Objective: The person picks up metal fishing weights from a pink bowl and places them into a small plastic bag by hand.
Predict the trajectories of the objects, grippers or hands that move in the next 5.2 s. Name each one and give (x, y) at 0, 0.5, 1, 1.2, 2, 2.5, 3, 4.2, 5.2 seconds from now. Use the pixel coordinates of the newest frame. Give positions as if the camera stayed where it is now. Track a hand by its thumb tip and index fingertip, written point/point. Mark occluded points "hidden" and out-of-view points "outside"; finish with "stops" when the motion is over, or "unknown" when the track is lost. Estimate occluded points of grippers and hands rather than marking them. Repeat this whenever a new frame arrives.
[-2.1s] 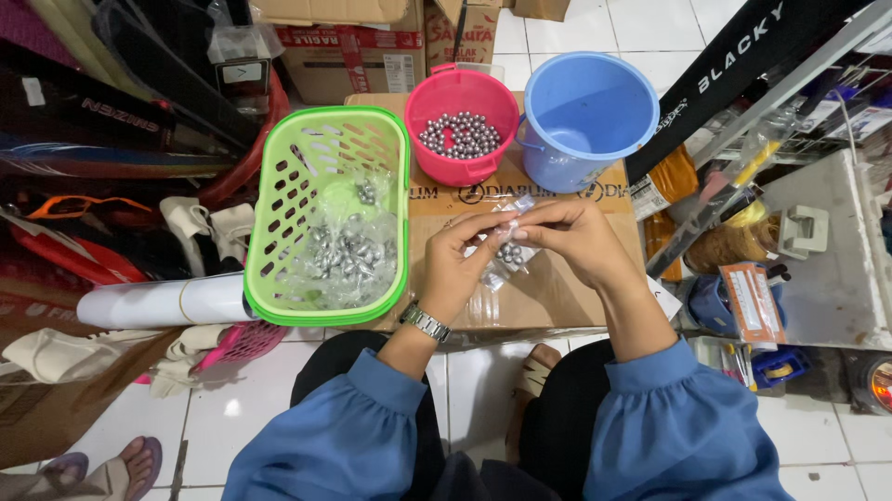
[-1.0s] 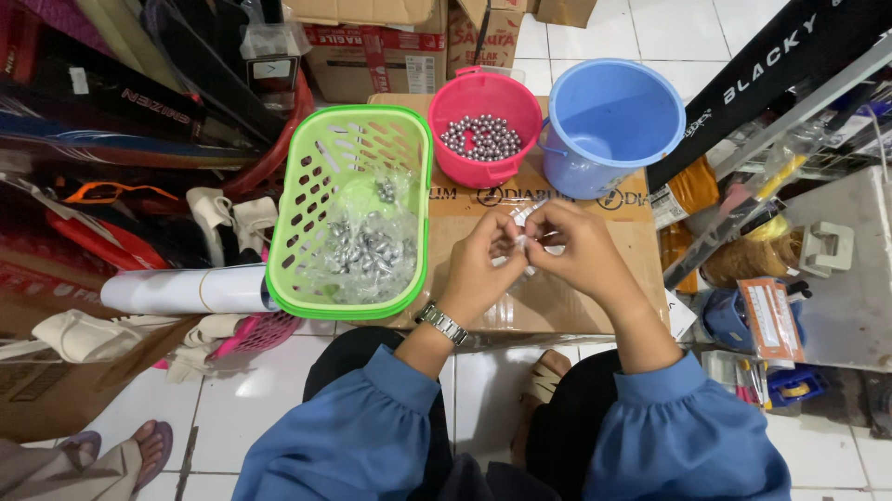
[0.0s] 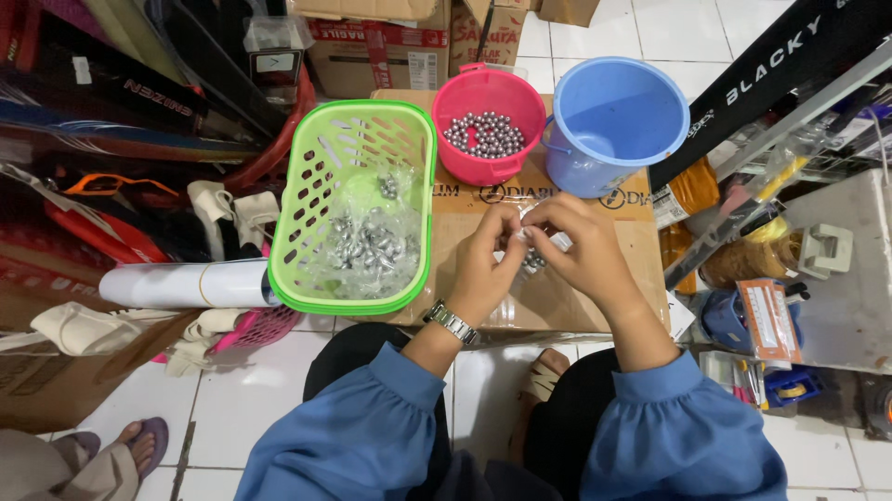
small clear plastic bag of metal weights: (530, 256) (535, 212) (363, 175) (375, 185) (382, 184) stops
small clear plastic bag, initially empty: hidden hidden hidden hidden (515, 233) (528, 231) (529, 214) (521, 242) (520, 248)
left hand: (517, 236)/(516, 231) (535, 232)/(507, 197) (529, 248)/(512, 208) (520, 239)/(521, 217) (503, 227)/(490, 196) (497, 222)/(474, 187) (499, 195)/(506, 192) (523, 224)/(519, 222) (506, 235)/(527, 227)
right hand: (528, 227)/(523, 223) (545, 187)/(547, 183) (356, 143)/(356, 133) (346, 148)/(349, 144) (522, 218)/(531, 210) (547, 230)/(553, 227) (549, 210)/(539, 220) (519, 238)/(520, 233) (539, 239)/(547, 253)

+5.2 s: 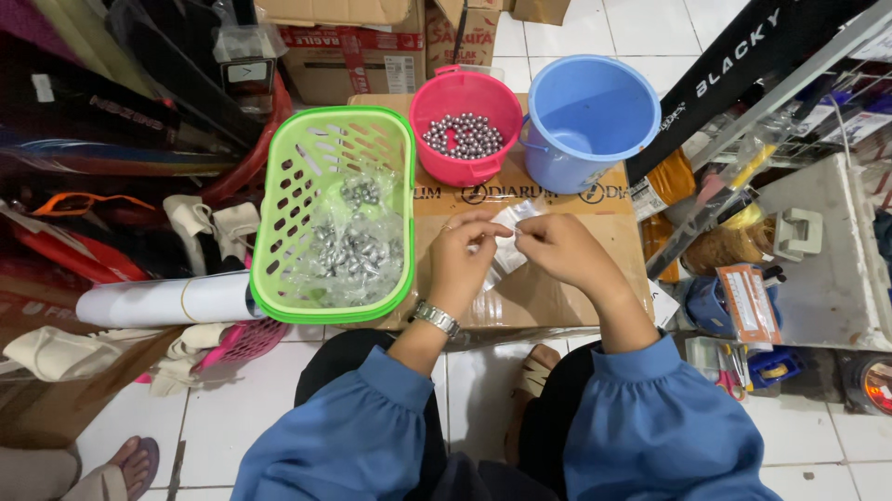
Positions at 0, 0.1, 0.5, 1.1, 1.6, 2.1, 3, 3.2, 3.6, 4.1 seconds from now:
small clear plastic bag, initially empty: (503, 250) (497, 253) (487, 272) hidden hidden hidden (492, 257) (500, 269) (500, 270) (500, 256)
left hand: (489, 238)/(508, 230) (488, 241)/(504, 230) (499, 242)/(507, 249) (487, 238)/(499, 241) (487, 241)/(498, 241) (485, 242)/(496, 241) (481, 237)/(485, 241) (481, 237)/(489, 253) (481, 238)/(491, 252) (486, 236)/(492, 242)
right hand: (521, 241)/(529, 254) (515, 241)/(519, 247) (445, 136)/(431, 129) (427, 150)/(424, 146) (425, 158)/(442, 160) (430, 161)/(446, 164) (444, 160)/(442, 159) (445, 165)/(442, 161) (443, 169)/(448, 164) (448, 155)/(449, 153)

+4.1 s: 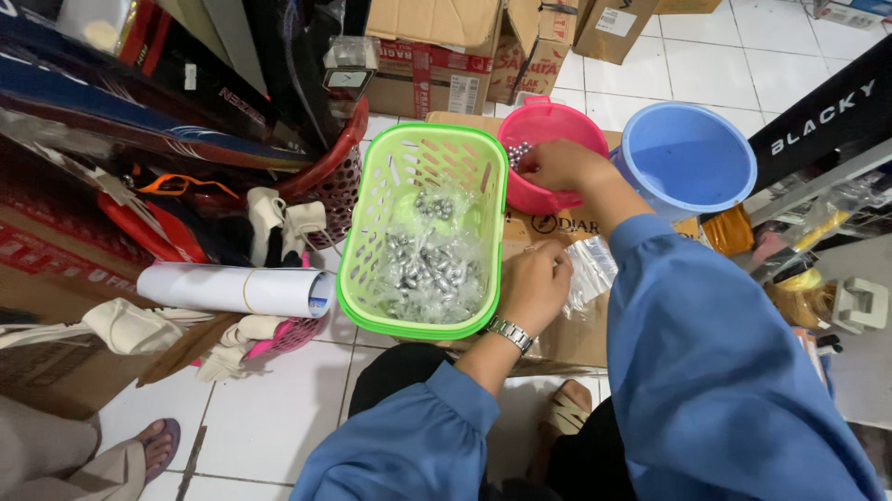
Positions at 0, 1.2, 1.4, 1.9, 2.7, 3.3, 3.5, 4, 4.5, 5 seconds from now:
small clear plastic bag, initially empty: (573, 285) (572, 262) (572, 261) (570, 263) (564, 271) (567, 271) (572, 279) stops
handful of silver fishing weights: hidden hidden hidden (534, 169) (545, 150) (595, 206) (600, 253) (595, 262) (603, 260) (602, 259)
left hand: (563, 264)/(566, 271) (571, 263)/(577, 248) (570, 264)/(577, 249) (568, 263)/(570, 248) (568, 260)/(566, 259) (572, 269)/(578, 252) (582, 282)/(579, 262) (585, 293)/(577, 270) (578, 284)/(581, 262) (578, 286)/(578, 258)
right hand: (520, 178)/(520, 176) (516, 186)/(520, 181) (526, 196)/(528, 193) (533, 195)/(528, 188) (529, 173)/(530, 155) (575, 227)/(570, 205) (596, 266)/(589, 249) (572, 274)/(570, 253) (584, 267)/(578, 251) (579, 271)/(579, 255)

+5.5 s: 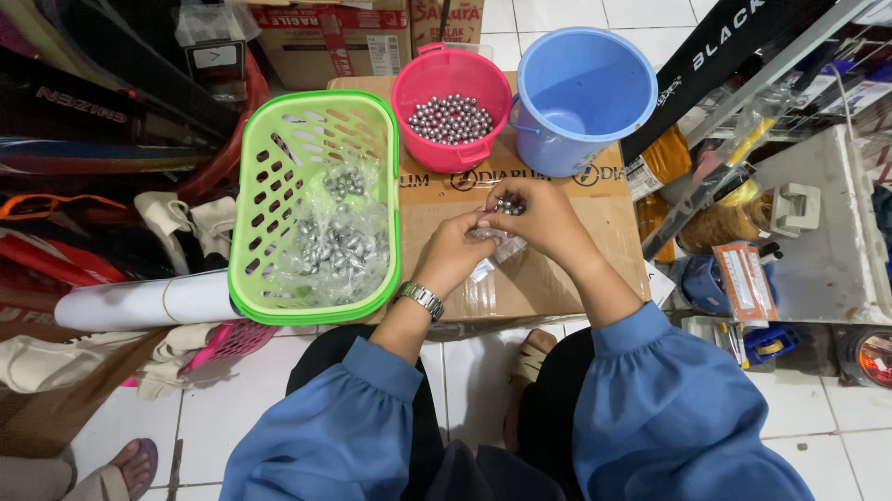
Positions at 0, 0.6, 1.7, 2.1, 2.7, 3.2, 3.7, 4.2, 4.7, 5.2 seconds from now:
small clear plastic bag, initially empty: (495, 241) (494, 239) (494, 240) (488, 243) (488, 242) (487, 241) (487, 238) (476, 236) stops
handful of silver fishing weights: (509, 206) (512, 211) (513, 206) (505, 209) (506, 206) (504, 208) (495, 212) (472, 239) stops
left hand: (498, 243)/(499, 216) (499, 240)/(499, 215) (495, 241)/(494, 212) (496, 243)/(497, 222) (499, 241)/(497, 219) (500, 237)/(497, 219) (491, 236)/(494, 217) (457, 220)/(477, 209) (446, 222)/(468, 210) (446, 223)/(468, 209)
right hand: (485, 219)/(486, 202) (492, 214)/(480, 210) (485, 224)/(490, 206) (482, 227)/(487, 208) (490, 209)/(475, 197) (482, 213)/(473, 202) (492, 202)/(482, 189) (505, 217)/(493, 224) (487, 227)/(473, 223) (484, 237)/(472, 236)

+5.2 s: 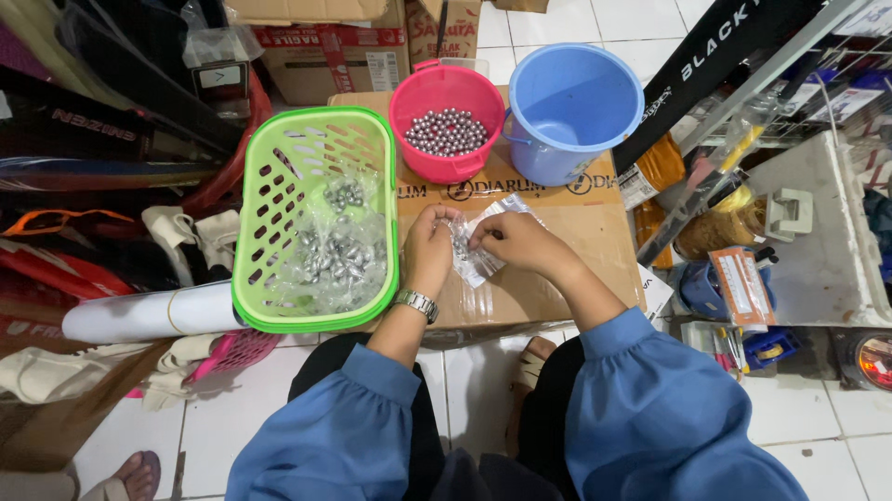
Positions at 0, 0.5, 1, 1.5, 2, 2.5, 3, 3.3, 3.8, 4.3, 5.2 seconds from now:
handful of silver fishing weights: (461, 242) (461, 245) (465, 251) (469, 256) stops
left hand: (440, 232)/(461, 218) (439, 231)/(459, 218) (465, 237)/(479, 212) (478, 240)/(479, 213) (473, 240)/(476, 213) (480, 238)/(479, 219) (475, 237)/(475, 221) (475, 234)/(474, 221) (474, 234)/(476, 209) (464, 232)/(469, 209) (475, 239)/(480, 208)
right hand: (478, 244)/(467, 244) (475, 248)/(463, 245) (489, 221)/(486, 202) (491, 212)/(477, 196) (493, 209)/(475, 183) (458, 216)/(471, 194) (483, 224)/(457, 195) (484, 222)/(458, 196) (480, 187)/(458, 160) (424, 144)/(427, 138) (484, 219)/(483, 205)

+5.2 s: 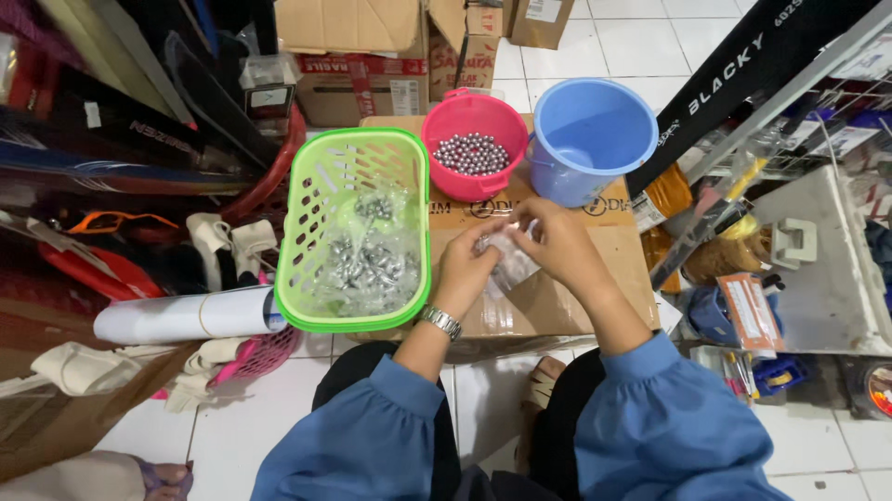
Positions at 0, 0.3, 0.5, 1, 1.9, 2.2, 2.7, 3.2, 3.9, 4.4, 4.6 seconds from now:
small clear plastic bag, initially empty: (499, 257) (520, 278) (530, 276) (560, 270) (531, 215) (528, 249) (532, 260) (522, 262) (511, 265) (519, 263) (531, 256)
handful of silver fishing weights: (499, 273) (514, 273) (525, 273) (560, 273) (531, 211) (527, 253) (535, 266) (522, 270) (510, 276) (518, 271) (531, 265)
left hand: (500, 253)/(506, 224) (538, 280)/(531, 267) (545, 284)/(555, 280) (496, 222)/(485, 205) (516, 240)/(516, 231) (512, 232)/(511, 232) (534, 246)/(528, 208) (528, 247)/(524, 230) (504, 246)/(501, 247) (515, 248)/(510, 239) (528, 251)/(522, 247)
right hand: (510, 234)/(509, 220) (516, 233)/(489, 264) (548, 223)/(532, 228) (541, 274)/(534, 264) (540, 236)/(530, 229) (530, 246)/(528, 227) (526, 256)/(527, 244) (522, 250)/(520, 238) (520, 257)/(516, 247) (525, 241)/(528, 235) (539, 231)/(538, 229)

